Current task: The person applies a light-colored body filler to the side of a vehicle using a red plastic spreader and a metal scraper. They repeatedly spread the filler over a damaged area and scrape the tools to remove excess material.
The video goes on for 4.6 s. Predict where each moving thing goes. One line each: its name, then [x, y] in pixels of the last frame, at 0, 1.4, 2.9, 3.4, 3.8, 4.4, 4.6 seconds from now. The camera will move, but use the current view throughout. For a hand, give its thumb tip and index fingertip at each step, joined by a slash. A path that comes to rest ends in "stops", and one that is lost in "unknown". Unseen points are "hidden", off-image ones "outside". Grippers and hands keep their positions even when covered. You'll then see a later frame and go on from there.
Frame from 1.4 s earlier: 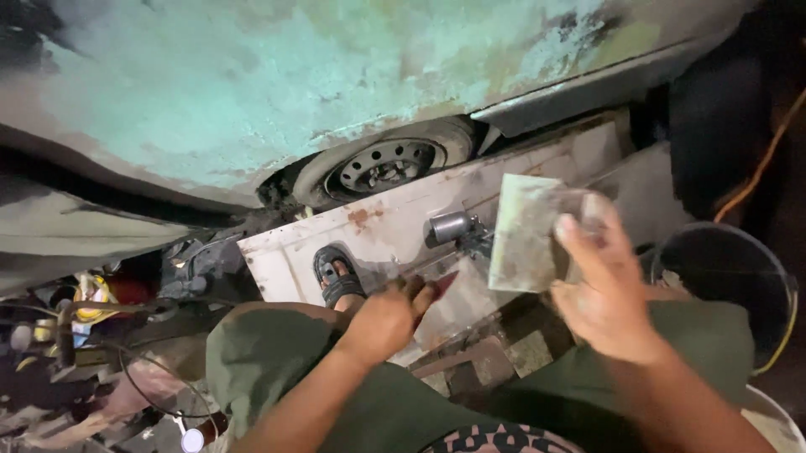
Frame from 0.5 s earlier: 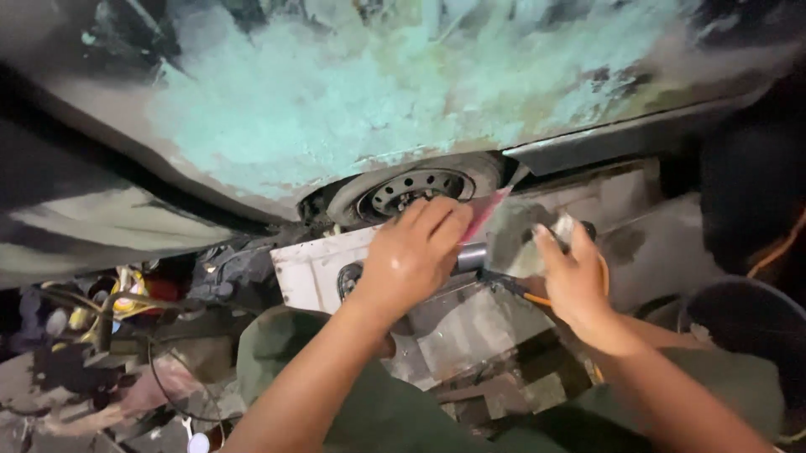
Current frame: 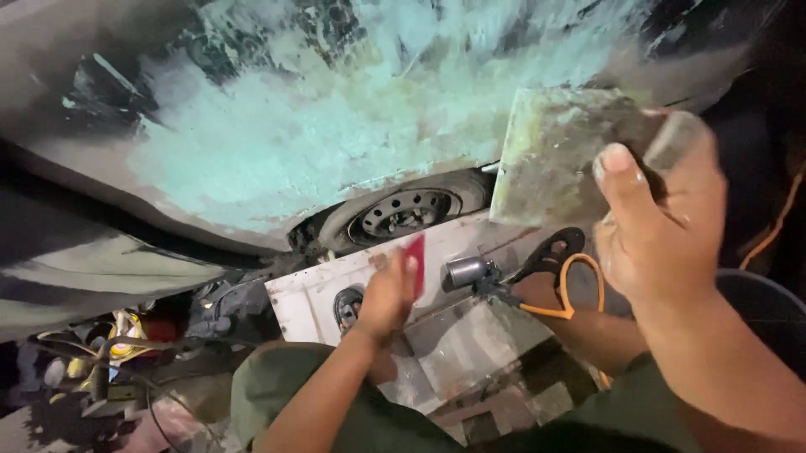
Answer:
red plastic spreader: [414, 266] [493, 154] [508, 140] [528, 37] [514, 216] [469, 180] [487, 194]
metal scraper: [573, 157] outside [739, 14] [656, 194] [559, 170] [591, 199] [596, 108]
left hand: [415, 261]/[416, 259] [470, 133]/[467, 130] [485, 143]/[485, 143] [528, 56]/[498, 24] [509, 197]/[502, 174] [457, 160]/[427, 162] [472, 180]/[451, 182]
right hand: [591, 162]/[620, 127] outside [751, 25]/[761, 7] [663, 205]/[655, 211] [586, 203]/[557, 185] [593, 210]/[601, 211] [605, 102]/[607, 111]

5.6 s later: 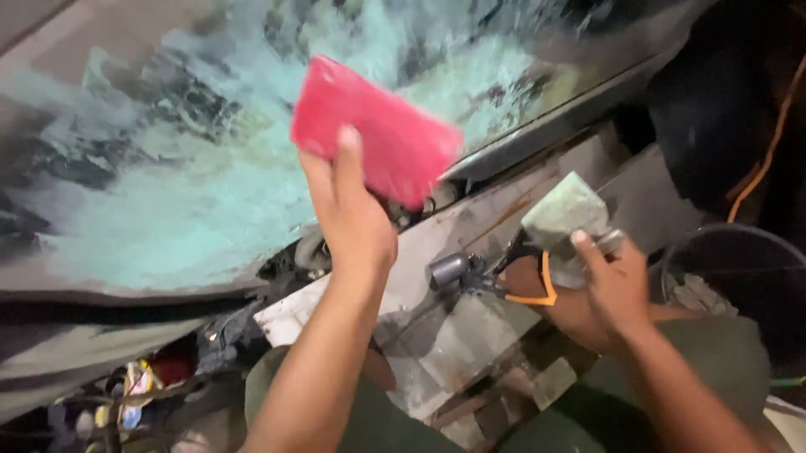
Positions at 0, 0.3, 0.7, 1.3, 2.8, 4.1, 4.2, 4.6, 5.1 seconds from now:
red plastic spreader: [374, 132] [423, 267] [375, 260] [403, 260] [409, 247] [378, 258] [350, 241] [326, 217] [428, 206]
metal scraper: [568, 218] [479, 231] [493, 306] [584, 84] [529, 237] [373, 213] [382, 226] [482, 230] [529, 138]
left hand: [352, 137]/[340, 112] [399, 255]/[414, 257] [361, 280]/[375, 251] [377, 258]/[397, 255] [393, 243]/[391, 228] [344, 220]/[343, 213] [332, 207]/[332, 198] [318, 222]/[316, 204] [403, 203]/[413, 196]
right hand: [578, 238]/[576, 238] [514, 256]/[493, 236] [504, 310]/[511, 315] [586, 112]/[597, 71] [538, 257]/[529, 248] [424, 228]/[386, 220] [418, 246]/[388, 231] [489, 242]/[503, 244] [551, 170]/[554, 144]

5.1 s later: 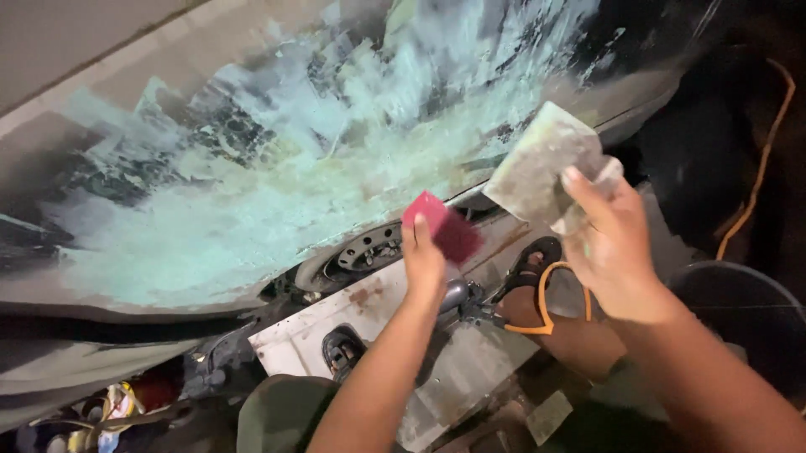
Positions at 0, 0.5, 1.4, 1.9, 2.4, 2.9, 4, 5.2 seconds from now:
red plastic spreader: [442, 228] [485, 49] [478, 280] [487, 270] [515, 246] [504, 155] [401, 253] [444, 221]
metal scraper: [547, 167] [574, 297] [597, 231] [564, 268] [564, 234] [655, 142] [504, 307] [555, 252]
left hand: [418, 223]/[427, 218] [459, 87]/[443, 82] [479, 281]/[469, 275] [467, 276]/[457, 245] [485, 285]/[509, 254] [483, 157]/[474, 154] [391, 260]/[386, 237] [427, 223]/[411, 203]
right hand: [567, 197]/[571, 174] [586, 301]/[585, 288] [612, 245]/[610, 234] [610, 322]/[571, 297] [577, 230]/[571, 231] [679, 164]/[685, 149] [521, 330]/[499, 305] [575, 287]/[542, 265]

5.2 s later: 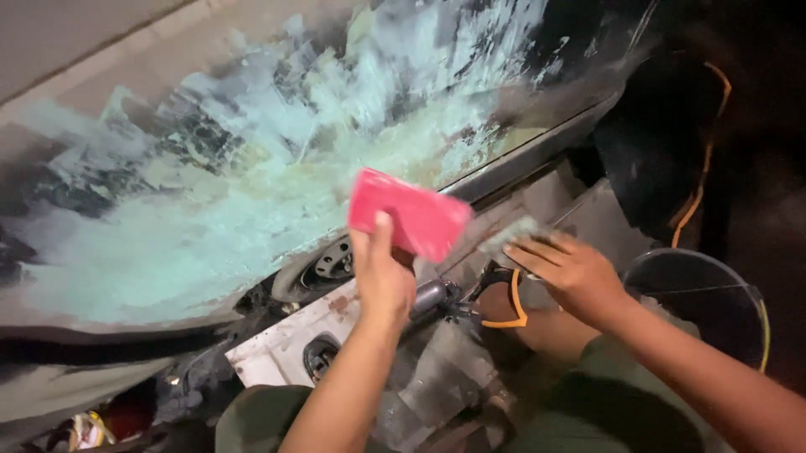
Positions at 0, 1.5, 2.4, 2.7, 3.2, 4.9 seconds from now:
red plastic spreader: [409, 215] [409, 297] [458, 275] [418, 300] [347, 281] [422, 217]
metal scraper: [515, 239] [541, 0] [470, 244] [485, 246] [485, 290] hidden
left hand: [392, 217]/[378, 201] [394, 293]/[396, 279] [446, 299]/[447, 264] [410, 301]/[409, 294] [327, 287]/[322, 265] [407, 221]/[391, 220]
right hand: [535, 271]/[504, 253] [553, 12]/outside [479, 254]/[485, 241] [502, 251]/[506, 231] [491, 298]/[486, 289] unknown

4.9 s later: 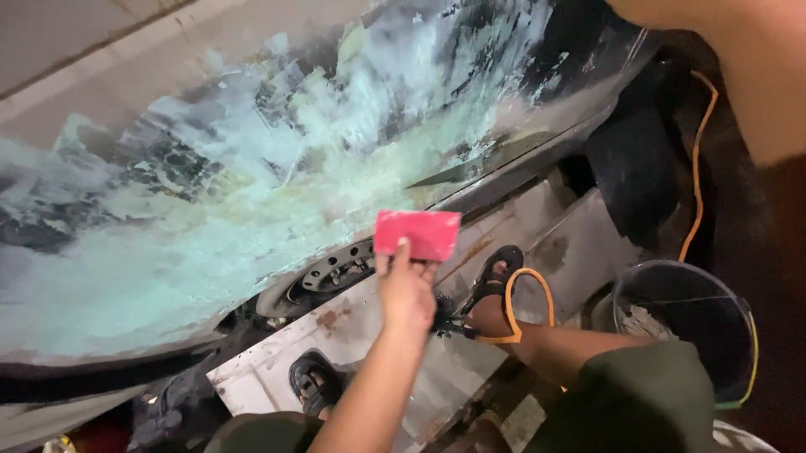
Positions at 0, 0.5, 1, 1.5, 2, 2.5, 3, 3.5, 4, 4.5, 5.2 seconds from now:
red plastic spreader: [417, 235] [455, 142] [449, 181] [443, 282] [390, 263] [349, 208] [384, 226] [409, 217] [411, 204] [388, 206] [382, 215]
metal scraper: hidden hidden hidden [471, 244] [509, 187] [442, 236] [479, 151] [483, 77] [483, 113] [465, 31] [469, 177]
left hand: [401, 240]/[384, 237] [447, 155]/[418, 164] [440, 192]/[429, 185] [438, 299]/[439, 269] [388, 273]/[391, 263] [333, 215]/[331, 199] [367, 233]/[361, 231] [389, 221]/[392, 218] [397, 213]/[401, 209] [373, 218]/[388, 211] [368, 222]/[373, 214]

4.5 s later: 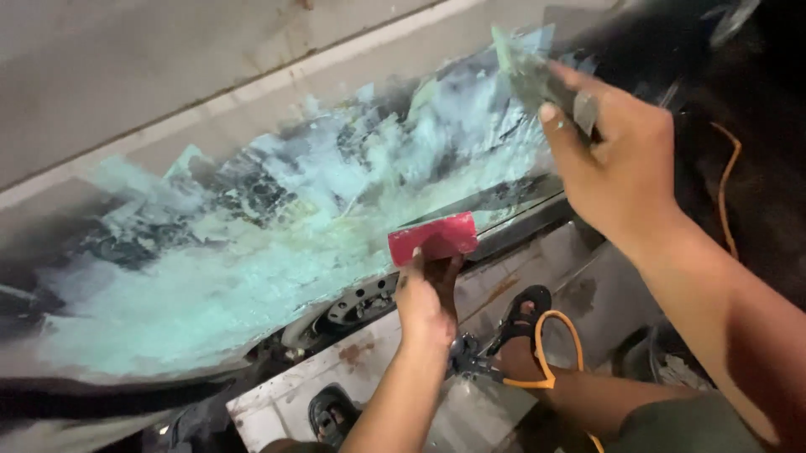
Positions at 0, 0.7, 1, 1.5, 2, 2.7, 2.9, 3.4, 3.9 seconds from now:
red plastic spreader: [432, 238] [421, 247] [426, 248] [423, 283] [459, 352] [454, 405] [444, 414] [395, 333] [452, 343]
metal scraper: [535, 82] [512, 213] [475, 177] [515, 263] [506, 315] [535, 334] [508, 351] [508, 350] [481, 300]
left hand: [417, 249]/[431, 243] [409, 252]/[411, 245] [417, 260]/[421, 255] [403, 294]/[412, 278] [461, 379]/[458, 370] [458, 428]/[462, 418] [446, 426]/[447, 422] [393, 349]/[395, 326] [431, 384]/[454, 341]
right hand: [549, 103]/[543, 70] [502, 220]/[505, 211] [489, 172]/[500, 173] [545, 254]/[536, 236] [534, 308]/[528, 300] [560, 308]/[562, 281] [531, 335]/[531, 305] [538, 344]/[543, 327] [500, 315]/[501, 318]

